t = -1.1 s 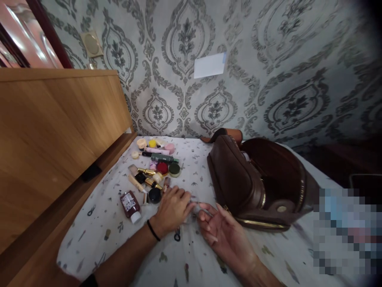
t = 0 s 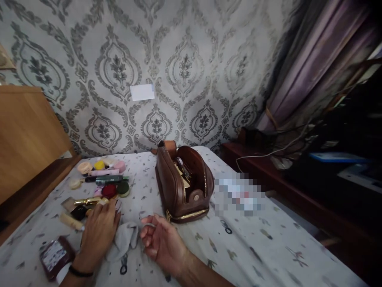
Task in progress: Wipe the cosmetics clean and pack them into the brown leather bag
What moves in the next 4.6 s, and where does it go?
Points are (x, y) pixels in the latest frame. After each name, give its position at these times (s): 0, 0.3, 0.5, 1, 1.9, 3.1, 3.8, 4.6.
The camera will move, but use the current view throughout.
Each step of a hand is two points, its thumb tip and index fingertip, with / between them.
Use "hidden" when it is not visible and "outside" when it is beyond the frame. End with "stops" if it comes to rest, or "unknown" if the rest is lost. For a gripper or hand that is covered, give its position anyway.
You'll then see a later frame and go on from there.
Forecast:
white wipe: (124, 239) (124, 239) (126, 241) (130, 244) (130, 217) (138, 242) (134, 224) (126, 217)
pink lip gloss tube: (117, 207) (128, 209) (140, 225) (138, 223) (140, 226) (150, 215) (142, 244) (132, 239)
left hand: (116, 211)/(117, 203) (123, 219)/(128, 206) (135, 233)/(145, 221) (131, 234)/(128, 237) (131, 214)/(134, 207) (142, 235)/(135, 239) (139, 229)/(138, 221) (129, 217)/(129, 202)
right hand: (154, 213)/(144, 222) (148, 221)/(140, 220) (147, 223)/(140, 221) (149, 218)/(148, 221) (137, 227)/(140, 226) (150, 213)/(146, 215) (137, 227)/(139, 240) (132, 238)/(130, 238)

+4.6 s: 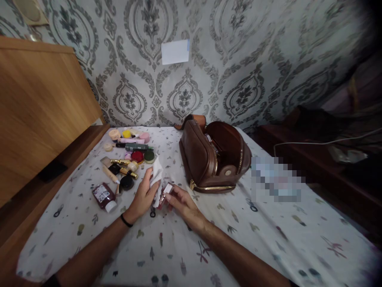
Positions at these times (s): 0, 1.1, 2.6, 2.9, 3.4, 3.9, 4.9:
white wipe: (156, 179) (160, 192) (155, 196) (156, 194) (161, 194) (165, 210) (159, 192)
pink lip gloss tube: (165, 195) (170, 198) (173, 187) (167, 195) (171, 191) (173, 187) (168, 194)
left hand: (159, 179)/(158, 168) (164, 183)/(163, 185) (152, 173)/(150, 188) (159, 181)/(155, 183) (174, 203)/(171, 181) (173, 198)/(171, 200) (159, 185)/(161, 180)
right hand: (165, 194)/(161, 195) (169, 188)/(166, 194) (176, 184)/(173, 180) (169, 191)/(164, 187) (172, 186)/(170, 184) (173, 186)/(173, 182) (168, 192)/(166, 189)

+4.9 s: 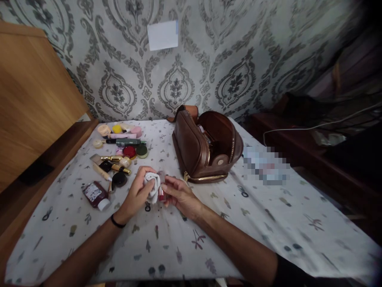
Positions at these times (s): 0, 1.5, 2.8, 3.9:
white wipe: (152, 187) (157, 198) (148, 192) (153, 194)
pink lip gloss tube: (161, 187) (167, 181) (159, 185) (169, 179)
left hand: (153, 179)/(154, 174) (161, 187)/(163, 186) (153, 177)/(151, 179) (159, 185)/(157, 183)
right hand: (161, 186)/(159, 183) (168, 178)/(165, 174) (165, 188)/(156, 181) (169, 178)/(170, 178)

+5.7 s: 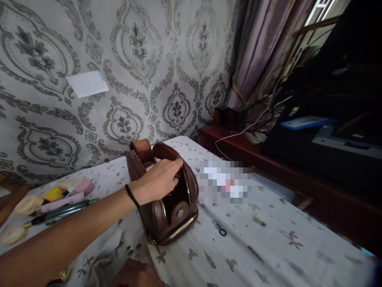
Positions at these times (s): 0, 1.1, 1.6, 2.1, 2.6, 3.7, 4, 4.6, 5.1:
white wipe: (107, 257) (107, 257) (107, 257) (107, 257) (107, 257) (107, 257) (107, 257) outside outside
beige foundation bottle with black cap: outside outside outside outside outside outside outside (111, 286) outside
left hand: (174, 178)/(179, 174) (170, 176)/(177, 177) (172, 171)/(173, 171) (85, 202)/(91, 200) outside outside outside/(72, 276) outside/(74, 286) outside
right hand: outside outside outside outside outside outside outside (113, 258)/(119, 255) (110, 271)/(116, 264)

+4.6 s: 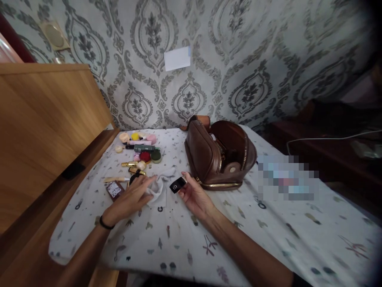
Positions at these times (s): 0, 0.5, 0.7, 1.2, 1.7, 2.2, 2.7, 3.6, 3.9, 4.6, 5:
white wipe: (158, 189) (155, 185) (152, 176) (174, 187) (156, 171) (161, 171) (162, 177) (151, 183) (162, 181) (163, 185) (151, 178)
beige foundation bottle with black cap: (180, 184) (173, 181) (173, 179) (176, 179) (168, 190) (173, 186) (174, 185) (167, 193) (171, 189) (172, 192) (171, 193)
left hand: (151, 194)/(157, 178) (153, 179)/(153, 179) (148, 170)/(148, 170) (171, 184)/(167, 168) (151, 167)/(155, 172) (160, 179)/(163, 162) (168, 183)/(165, 169) (149, 167)/(157, 174) (161, 179)/(163, 164) (161, 179)/(162, 165) (148, 169)/(151, 174)
right hand: (185, 172)/(183, 176) (181, 177)/(182, 178) (181, 175)/(182, 177) (180, 180)/(180, 183) (170, 187)/(172, 193) (176, 180)/(171, 186) (176, 180)/(171, 188) (166, 193)/(166, 193) (171, 185)/(168, 188) (172, 183)/(168, 190) (171, 184)/(165, 191)

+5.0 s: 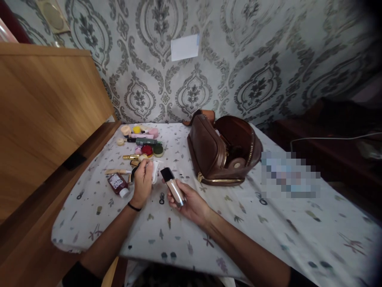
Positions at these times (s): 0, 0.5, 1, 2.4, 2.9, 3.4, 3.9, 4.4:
white wipe: (153, 171) (171, 178) (188, 197) (185, 200) (166, 176) (184, 193) (182, 192) (167, 176)
beige foundation bottle with black cap: (173, 187) (175, 185) (183, 178) (181, 178) (178, 189) (178, 180) (179, 181) (179, 189)
left hand: (151, 162)/(154, 167) (171, 176)/(175, 173) (186, 197)/(191, 194) (185, 194)/(187, 192) (166, 172)/(167, 170) (184, 192)/(187, 188) (180, 188)/(183, 183) (167, 175)/(166, 169)
right hand: (174, 177)/(168, 185) (176, 177)/(173, 181) (185, 169)/(179, 178) (182, 171)/(179, 179) (176, 176)/(173, 181) (179, 176)/(181, 178) (180, 175)/(180, 180) (177, 178)/(173, 181)

